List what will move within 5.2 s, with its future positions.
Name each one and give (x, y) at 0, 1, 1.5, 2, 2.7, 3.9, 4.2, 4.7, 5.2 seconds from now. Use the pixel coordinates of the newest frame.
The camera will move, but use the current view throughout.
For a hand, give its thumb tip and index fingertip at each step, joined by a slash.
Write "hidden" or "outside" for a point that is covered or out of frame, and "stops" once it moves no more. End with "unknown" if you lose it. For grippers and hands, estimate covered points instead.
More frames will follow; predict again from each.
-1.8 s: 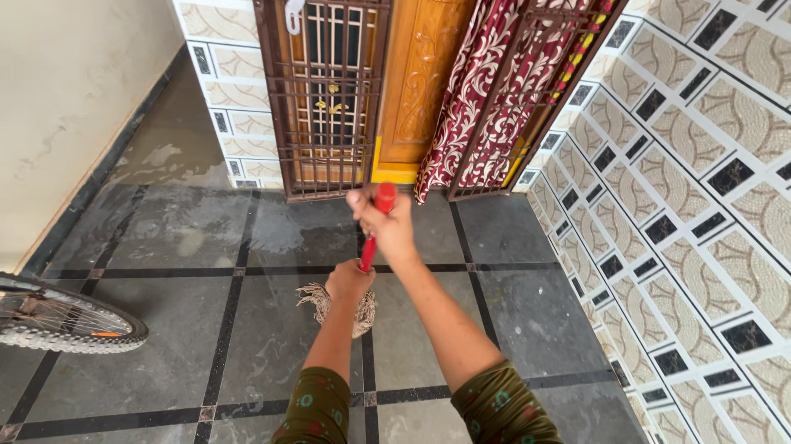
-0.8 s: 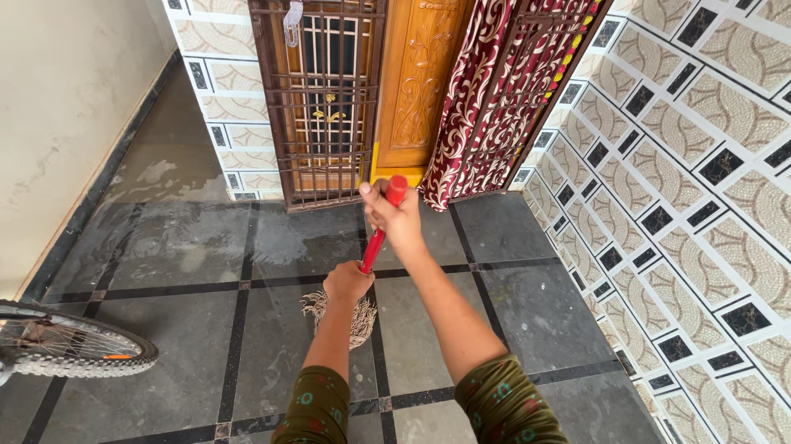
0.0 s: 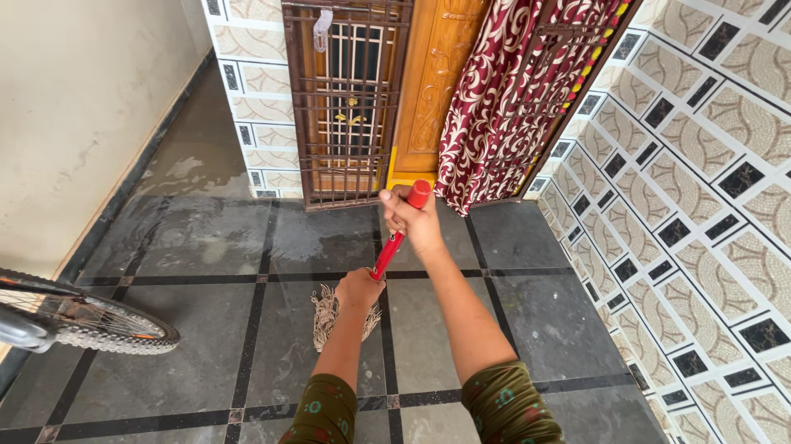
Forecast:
red-handled string mop: (378, 270) (350, 270) (316, 275) (305, 270) (261, 282) (246, 313) (248, 330) (232, 346) (216, 369)
left hand: (382, 282)/(374, 278) (358, 282)/(349, 275) (324, 286)/(316, 280) (317, 282)/(309, 275) (281, 287)/(271, 282) (270, 314)/(257, 313) (272, 329)/(259, 327) (260, 341)/(253, 342) (251, 354)/(242, 350)
right hand: (385, 191)/(393, 214) (347, 191)/(357, 215) (305, 224)/(306, 237) (283, 214)/(295, 229) (215, 259)/(240, 264) (188, 255)/(211, 264) (190, 284)/(216, 292) (155, 312)/(184, 319) (120, 356)/(161, 357)

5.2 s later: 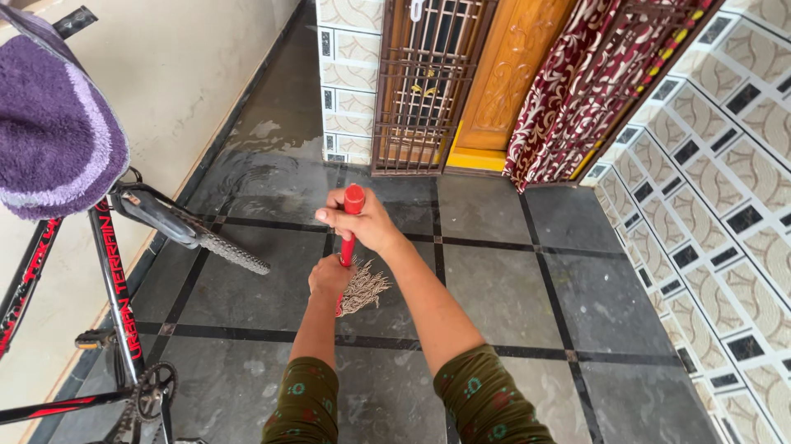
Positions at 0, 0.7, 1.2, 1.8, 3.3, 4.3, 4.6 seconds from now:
red-handled string mop: (346, 259) (364, 261) (379, 266) (423, 264) (482, 266) (526, 276) (511, 278)
left hand: (355, 265)/(345, 263) (374, 270)/(363, 271) (386, 270)/(374, 267) (427, 274)/(414, 273) (477, 277)/(464, 275) (518, 288)/(503, 287) (505, 285)/(492, 282)
right hand: (320, 214)/(340, 223) (340, 174)/(358, 189) (351, 212)/(358, 223) (419, 190)/(433, 206) (499, 184)/(503, 204) (556, 199)/(557, 218) (522, 243)/(514, 244)

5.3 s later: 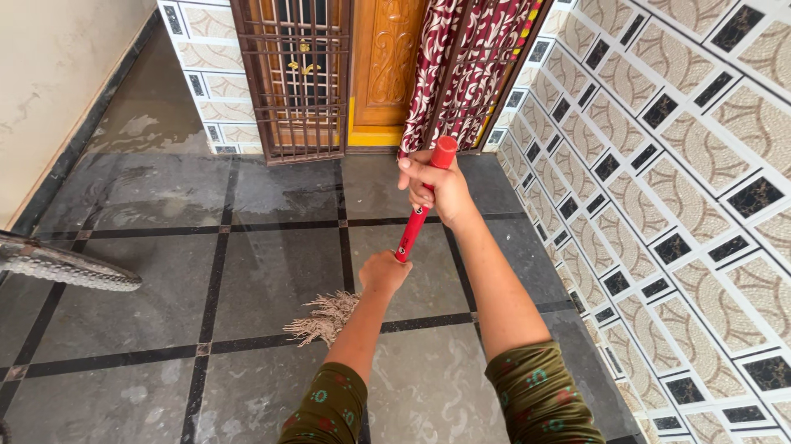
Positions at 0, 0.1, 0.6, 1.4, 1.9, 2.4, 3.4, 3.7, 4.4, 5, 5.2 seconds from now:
red-handled string mop: (402, 253) (404, 254) (408, 253) (389, 277) (381, 300) (369, 321) (374, 344) (360, 339) (348, 320) (322, 322) (331, 325)
left hand: (408, 264)/(398, 263) (409, 265)/(400, 264) (412, 264)/(402, 262) (398, 283)/(388, 279) (393, 300)/(381, 297) (380, 316)/(368, 312) (382, 337)/(368, 330) (368, 332)/(357, 323) (359, 319)/(348, 312) (334, 319)/(324, 312) (342, 322)/(332, 313)
right hand: (404, 161)/(409, 184) (408, 160)/(413, 183) (421, 154)/(424, 178) (384, 193)/(392, 211) (366, 238)/(376, 250) (338, 280)/(350, 297) (367, 262)/(378, 286) (339, 291)/(351, 310) (339, 230)/(350, 253) (304, 277)/(321, 297) (320, 262)/(335, 281)

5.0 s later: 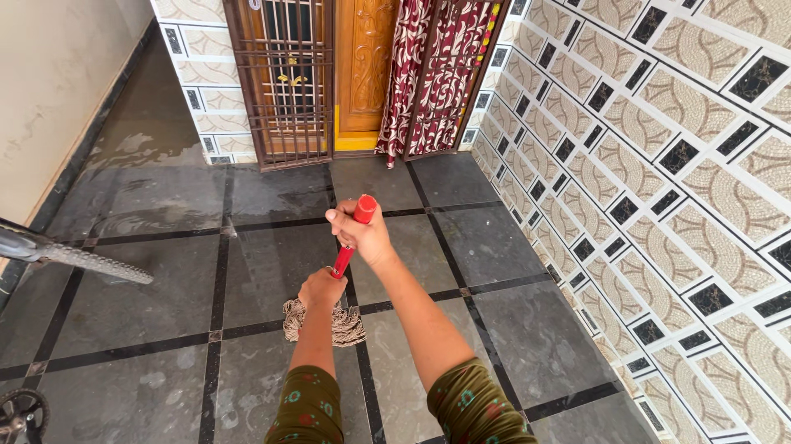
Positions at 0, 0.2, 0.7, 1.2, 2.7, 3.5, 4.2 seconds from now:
red-handled string mop: (339, 269) (346, 271) (340, 274) (323, 285) (274, 297) (227, 307) (198, 296)
left hand: (345, 279)/(336, 276) (352, 280)/(343, 275) (343, 284)/(337, 280) (332, 293)/(322, 288) (293, 302)/(281, 299) (248, 310)/(240, 307) (230, 298)/(222, 299)
right hand: (330, 211)/(342, 229) (340, 200)/(352, 218) (337, 183)/(347, 206) (314, 229)/(328, 249) (244, 219)/(259, 235) (185, 270)/(205, 287) (134, 212)/(163, 232)

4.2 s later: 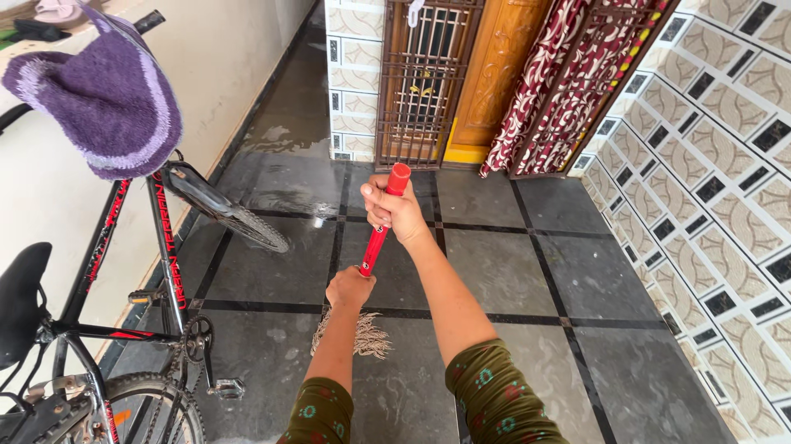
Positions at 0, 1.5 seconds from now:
red-handled string mop: (366, 269) (358, 245)
left hand: (371, 276)/(362, 276) (365, 258)/(355, 257)
right hand: (365, 188)/(377, 208) (355, 151)/(369, 165)

